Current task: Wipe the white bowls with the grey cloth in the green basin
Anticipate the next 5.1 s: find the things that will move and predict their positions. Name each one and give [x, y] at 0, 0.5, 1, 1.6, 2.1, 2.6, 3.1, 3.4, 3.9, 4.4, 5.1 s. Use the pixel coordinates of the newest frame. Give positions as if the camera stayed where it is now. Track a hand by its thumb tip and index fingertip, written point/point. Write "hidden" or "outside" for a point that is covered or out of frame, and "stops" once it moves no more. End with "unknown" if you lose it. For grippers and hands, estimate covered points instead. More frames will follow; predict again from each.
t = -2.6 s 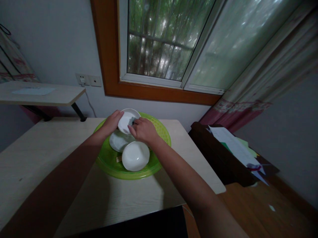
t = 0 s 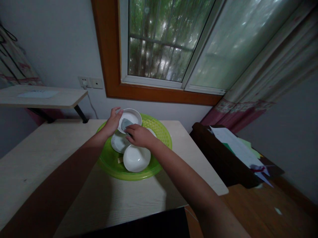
white bowl with pink flowers: [129, 122] [131, 122] [132, 123] [129, 122] [133, 120] [131, 117] [128, 120] [128, 120] [129, 119] [124, 116] [129, 123]
grey cloth: [126, 125] [126, 124] [132, 121] [128, 126] [125, 127] [125, 123] [129, 124] [129, 123] [125, 125] [141, 120] [141, 116]
left hand: [122, 110]/[120, 108] [124, 112]/[123, 111] [126, 113]/[127, 115] [123, 111]/[125, 113] [124, 111]/[127, 111] [120, 108]/[124, 107] [123, 110]/[122, 111] [124, 111]/[124, 109] [124, 112]/[124, 108] [117, 109]/[117, 108] [126, 119]/[128, 115]
right hand: [126, 137]/[125, 132] [124, 140]/[120, 130] [126, 133]/[128, 124] [124, 138]/[129, 132] [123, 140]/[120, 123] [130, 132]/[126, 128] [131, 133]/[130, 131] [132, 130]/[131, 129] [133, 134]/[123, 133] [147, 122]/[142, 122] [139, 122]/[143, 108]

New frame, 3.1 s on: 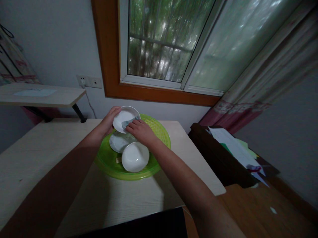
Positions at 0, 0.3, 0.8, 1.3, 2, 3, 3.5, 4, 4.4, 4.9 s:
white bowl with pink flowers: [127, 120] [127, 120] [128, 119] [123, 116] [128, 123] [129, 123] [132, 124] [133, 121] [131, 119] [133, 118]
grey cloth: [128, 124] [128, 122] [123, 124] [140, 120] [140, 116] [139, 118] [142, 118] [145, 116] [136, 114] hidden
left hand: [122, 109]/[121, 110] [123, 111]/[123, 108] [123, 111]/[123, 108] [116, 109]/[116, 107] [124, 118]/[127, 114] [124, 121]/[127, 116] [126, 120]/[127, 114] [124, 121]/[128, 118] [122, 123]/[126, 117] [122, 120]/[127, 113]
right hand: [129, 132]/[128, 131] [131, 130]/[130, 128] [132, 134]/[121, 133] [146, 122]/[141, 122] [137, 121]/[142, 108] [136, 124]/[134, 114] [141, 122]/[137, 116] [144, 121]/[140, 115] [139, 122]/[135, 113] [143, 123]/[140, 118]

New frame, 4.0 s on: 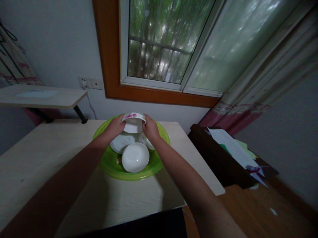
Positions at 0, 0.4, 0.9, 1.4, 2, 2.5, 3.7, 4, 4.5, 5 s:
white bowl with pink flowers: [134, 122] [131, 120] [133, 119] [133, 119] [127, 119] [131, 118] [127, 119] [130, 117] [136, 118] [134, 118]
grey cloth: [145, 117] [136, 115] hidden hidden [129, 116] [142, 120] [131, 119] [139, 116] [148, 118] [147, 118]
left hand: [125, 122]/[128, 119] [123, 124]/[126, 118] [122, 121]/[127, 114] [124, 122]/[127, 119] [119, 121]/[123, 117] [120, 121]/[124, 115] [119, 122]/[123, 117] [118, 121]/[122, 114] [126, 121]/[128, 112] [123, 122]/[125, 119]
right hand: [144, 122]/[140, 116] [140, 123]/[135, 114] [143, 124]/[140, 119] [143, 123]/[139, 118] [136, 126]/[127, 113] [141, 125]/[138, 117] [136, 126]/[127, 116] [141, 124]/[137, 111] [146, 121]/[143, 113] [143, 122]/[140, 115]

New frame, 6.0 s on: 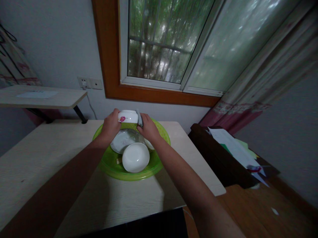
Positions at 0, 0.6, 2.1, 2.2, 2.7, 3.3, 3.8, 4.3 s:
grey cloth: [140, 118] [136, 122] [137, 120] [135, 120] [140, 120] [146, 119] [145, 120] [132, 124]
right hand: [139, 126]/[137, 113] [137, 126]/[133, 115] [140, 123]/[136, 114] [138, 124]/[133, 114] [138, 125]/[137, 115] [144, 123]/[141, 117] [143, 124]/[141, 116] [134, 126]/[129, 117]

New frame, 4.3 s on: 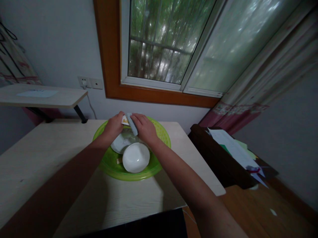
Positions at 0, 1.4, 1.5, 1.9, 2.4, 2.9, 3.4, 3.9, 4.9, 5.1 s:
white bowl with pink flowers: [129, 120] [135, 118] [135, 118] [133, 118] [129, 118] stops
grey cloth: [132, 124] [147, 120] [148, 120] [146, 120] [136, 122] [133, 122] [132, 125] [136, 124] [134, 123] [137, 124]
right hand: [135, 126]/[129, 117] [143, 123]/[142, 115] [142, 123]/[141, 116] [142, 124]/[140, 116] [137, 130]/[133, 113] [137, 128]/[128, 116] [134, 132]/[124, 122] [137, 128]/[130, 119] [136, 129]/[128, 121] [139, 127]/[132, 117]

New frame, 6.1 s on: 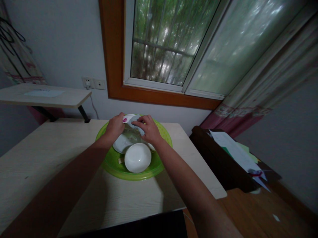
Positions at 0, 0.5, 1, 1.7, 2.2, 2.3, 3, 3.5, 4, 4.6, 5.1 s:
white bowl with pink flowers: [131, 120] [129, 115] [130, 116] [130, 119] [132, 120] [133, 120] [137, 120] [129, 119] [132, 119] [138, 120] [136, 120]
grey cloth: [137, 124] [142, 126] [152, 118] [139, 119] [140, 119] [142, 118] [151, 120] [133, 121] [143, 121] [151, 118] [149, 119]
left hand: [122, 122]/[125, 119] [118, 118]/[121, 113] [118, 119]/[122, 113] [121, 121]/[126, 115] [123, 121]/[127, 117] [124, 121]/[128, 117] [129, 123]/[131, 120] [123, 123]/[126, 119] [121, 122]/[125, 117] [129, 122]/[131, 118] [127, 123]/[131, 117]
right hand: [139, 130]/[131, 123] [141, 128]/[136, 121] [155, 117]/[157, 110] [135, 127]/[137, 115] [142, 125]/[138, 114] [144, 125]/[140, 113] [147, 123]/[144, 118] [138, 126]/[131, 115] [142, 127]/[141, 116] [148, 123]/[144, 117] [146, 124]/[142, 118]

